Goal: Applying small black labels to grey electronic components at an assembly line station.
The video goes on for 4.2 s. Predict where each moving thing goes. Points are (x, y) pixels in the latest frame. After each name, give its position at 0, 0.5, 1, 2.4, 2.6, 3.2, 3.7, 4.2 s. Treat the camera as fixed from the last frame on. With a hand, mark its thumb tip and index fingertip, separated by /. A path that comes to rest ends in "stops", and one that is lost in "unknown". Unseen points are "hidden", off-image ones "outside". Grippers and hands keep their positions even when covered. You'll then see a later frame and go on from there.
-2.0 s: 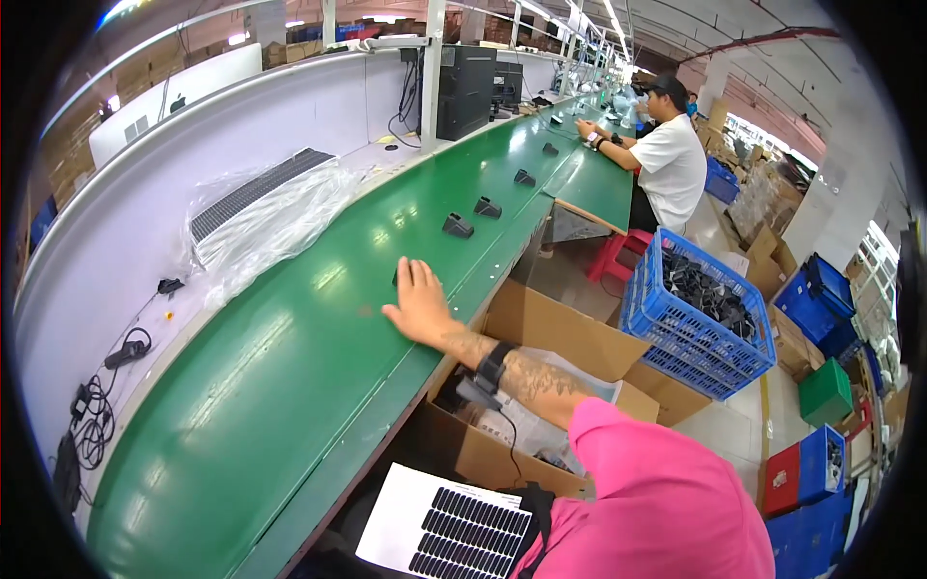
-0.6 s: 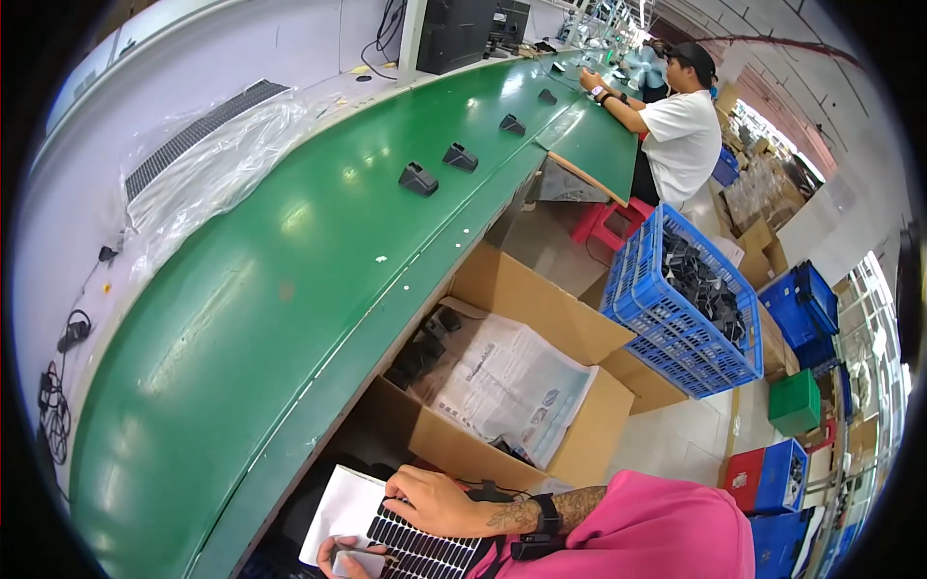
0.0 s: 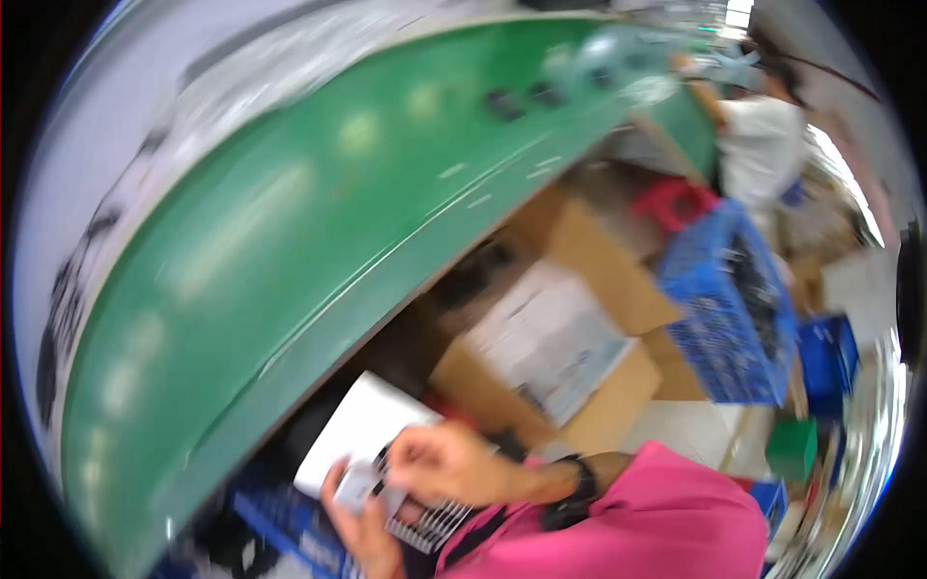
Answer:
black component with grey base: (356, 485) (382, 487) (387, 487) (392, 493) (411, 526) (379, 526) (344, 531) (345, 531)
small black label: hidden (375, 498) (376, 493) (380, 488) hidden hidden hidden (370, 546)
left hand: (374, 494)/(341, 465) (403, 493)/(370, 464) (405, 492)/(375, 463) (378, 498)/(369, 466) (401, 530)/(392, 501) (339, 521)/(383, 504) (346, 541)/(339, 505) (339, 544)/(333, 496)
right hand: (397, 477)/(401, 475) (392, 484)/(397, 479) (391, 479)/(393, 473) (417, 507)/(419, 494) (427, 518)/(428, 504) (397, 492)/(371, 475) (394, 500)/(390, 495) (399, 487)/(401, 479)

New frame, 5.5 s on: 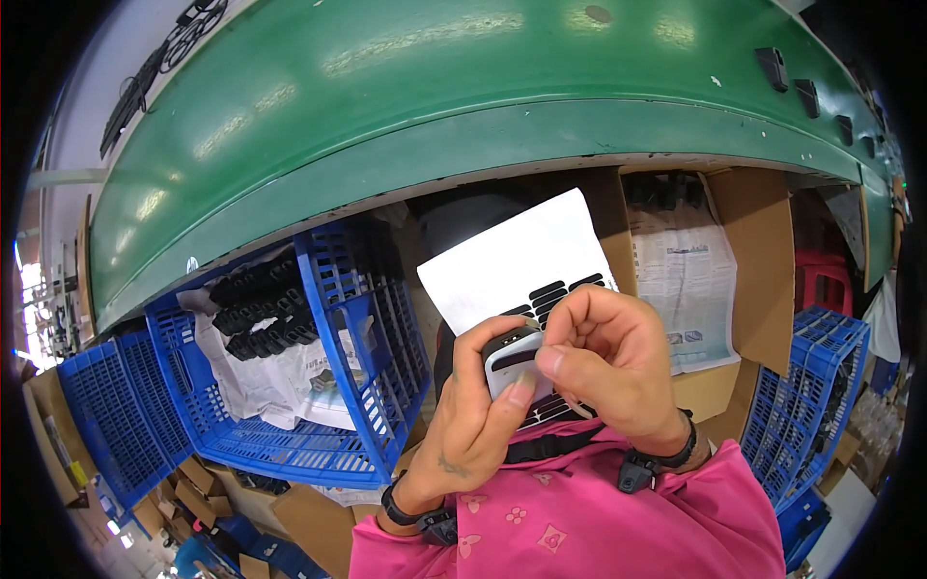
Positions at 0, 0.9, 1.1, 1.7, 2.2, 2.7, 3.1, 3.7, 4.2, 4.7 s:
black component with grey base: (516, 362) (510, 360) (508, 356) (500, 368) (497, 367) (453, 365) (337, 396) (230, 365) (232, 353) (232, 353)
small black label: (514, 359) (507, 352) (502, 338) (469, 348) hidden hidden hidden hidden hidden hidden
left hand: (527, 381)/(510, 316) (520, 377)/(502, 318) (506, 367)/(499, 314) (486, 364)/(481, 299) (464, 318)/(497, 315) (428, 338)/(445, 321) (377, 388)/(326, 353) (233, 359)/(235, 362) (243, 354)/(232, 361) (251, 335)/(254, 357)
right hand: (551, 357)/(551, 349) (535, 348)/(542, 334) (545, 334)/(546, 319) (514, 415)/(499, 341) (524, 424)/(505, 346) (488, 384)/(470, 335) (331, 368)/(377, 387) (303, 231)/(235, 203) (310, 234)/(240, 204) (299, 236)/(235, 205)

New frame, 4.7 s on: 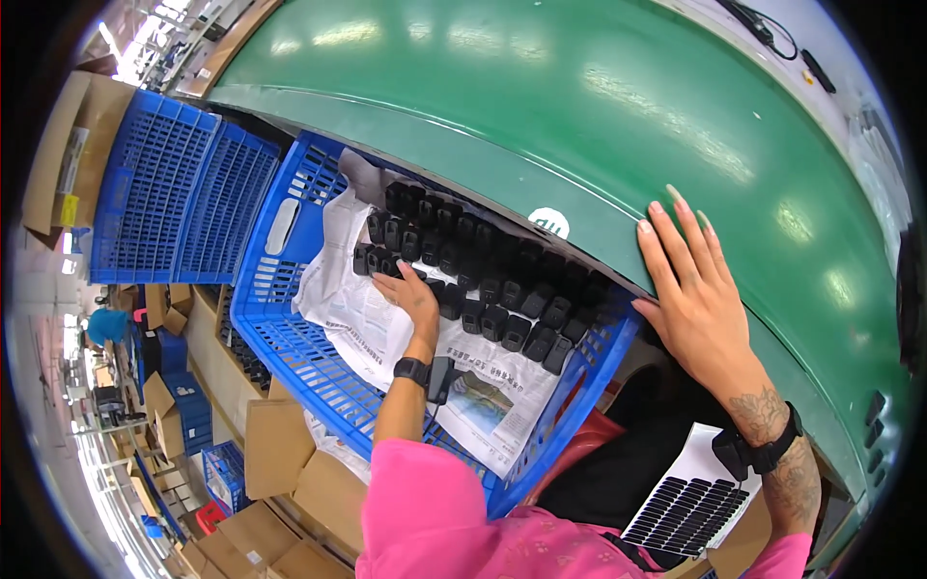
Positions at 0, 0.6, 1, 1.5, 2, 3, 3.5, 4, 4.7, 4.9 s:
left hand: (403, 264)/(377, 277) (421, 296)/(395, 296) (432, 315)/(415, 302) (433, 306)/(420, 292) (380, 275)/(349, 262) (438, 303)/(433, 292) (493, 339)/(481, 335) (507, 380)/(462, 345) (468, 392)/(418, 388) (461, 384)/(425, 390)

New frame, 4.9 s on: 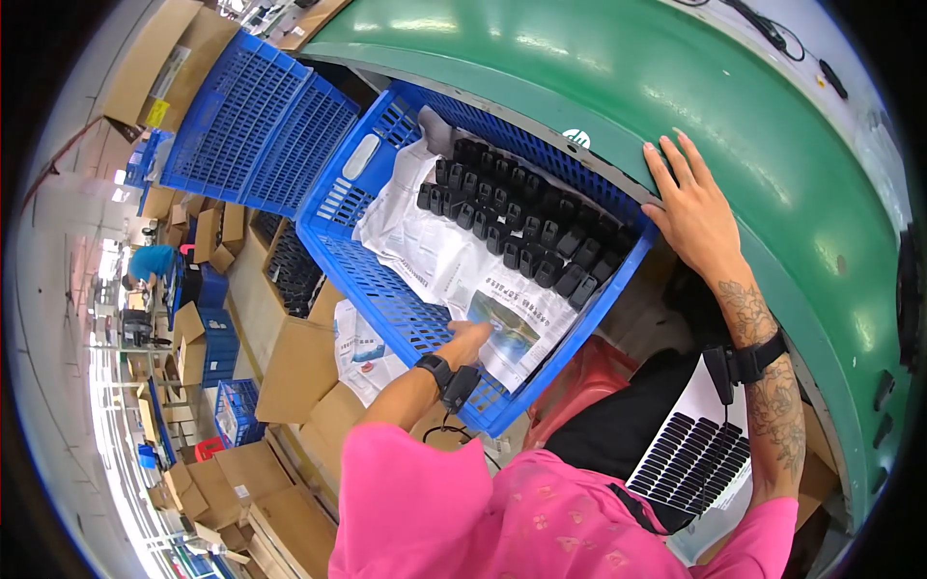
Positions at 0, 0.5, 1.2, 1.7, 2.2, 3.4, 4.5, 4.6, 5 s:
black component with grey base: (884, 389) (884, 389) (884, 389) (884, 389) (884, 389) (884, 389) (884, 389) (884, 389) (891, 372)
left hand: (493, 325)/(458, 330) (488, 316)/(478, 304) (507, 293)/(494, 284) (536, 330)/(526, 281) (522, 276)/(489, 267) (535, 232)/(495, 226) (414, 271)/(404, 262) (445, 236)/(427, 223) (603, 411)/(598, 366)

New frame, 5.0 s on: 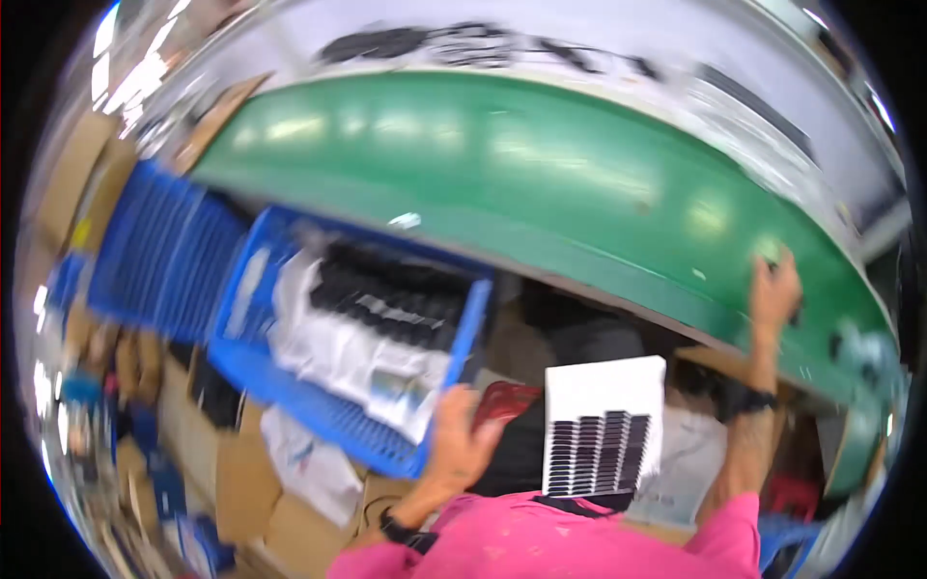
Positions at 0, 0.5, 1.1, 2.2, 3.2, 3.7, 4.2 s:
black component with grey base: (772, 269) (759, 278) (753, 271) (575, 417) (595, 437) stops
left hand: (494, 428)/(474, 395) (382, 341)/(384, 337) (399, 349)/(378, 334) (584, 412)/(580, 392) (589, 453)/(602, 415) (597, 457)/(601, 423) (600, 458)/(603, 423)
right hand: (758, 264)/(778, 251) (756, 283)/(769, 259) (751, 278)/(764, 253) (588, 440)/(592, 421) (627, 447)/(633, 446) (624, 437)/(627, 440) (623, 438)/(624, 437)

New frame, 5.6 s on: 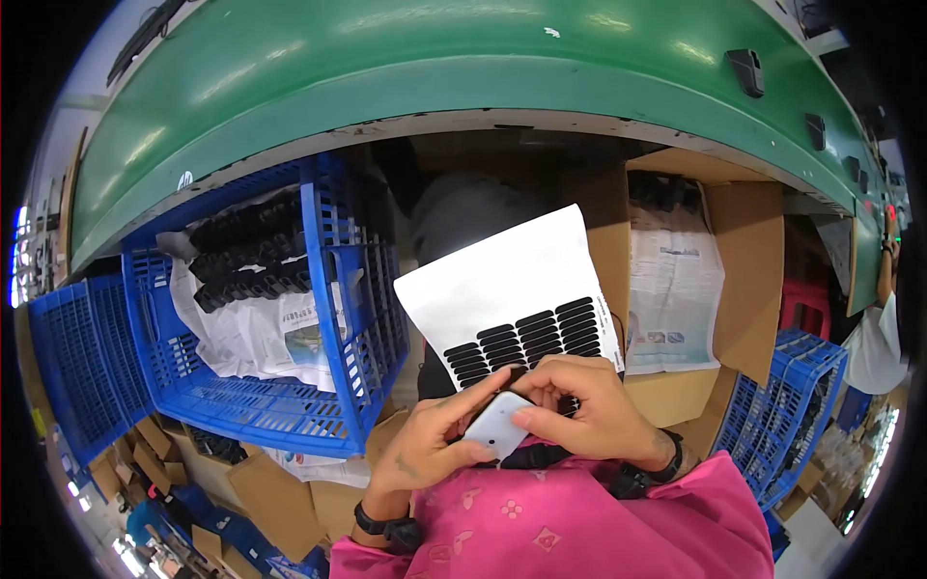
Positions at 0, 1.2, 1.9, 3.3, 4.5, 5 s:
black component with grey base: (500, 424) (498, 384) (541, 384) (509, 371) (539, 378) (524, 370)
small black label: hidden (559, 366) (549, 384) (495, 351) (535, 356) (536, 360)
left hand: (503, 452)/(503, 376) (517, 439)/(473, 324) (552, 404)/(546, 341) (517, 376)/(515, 319) (557, 403)/(534, 325) (555, 390)/(522, 327)
right hand: (526, 419)/(521, 395) (583, 373)/(593, 359) (579, 386)/(583, 375) (538, 410)/(539, 372) (574, 369)/(587, 340) (570, 369)/(588, 342)

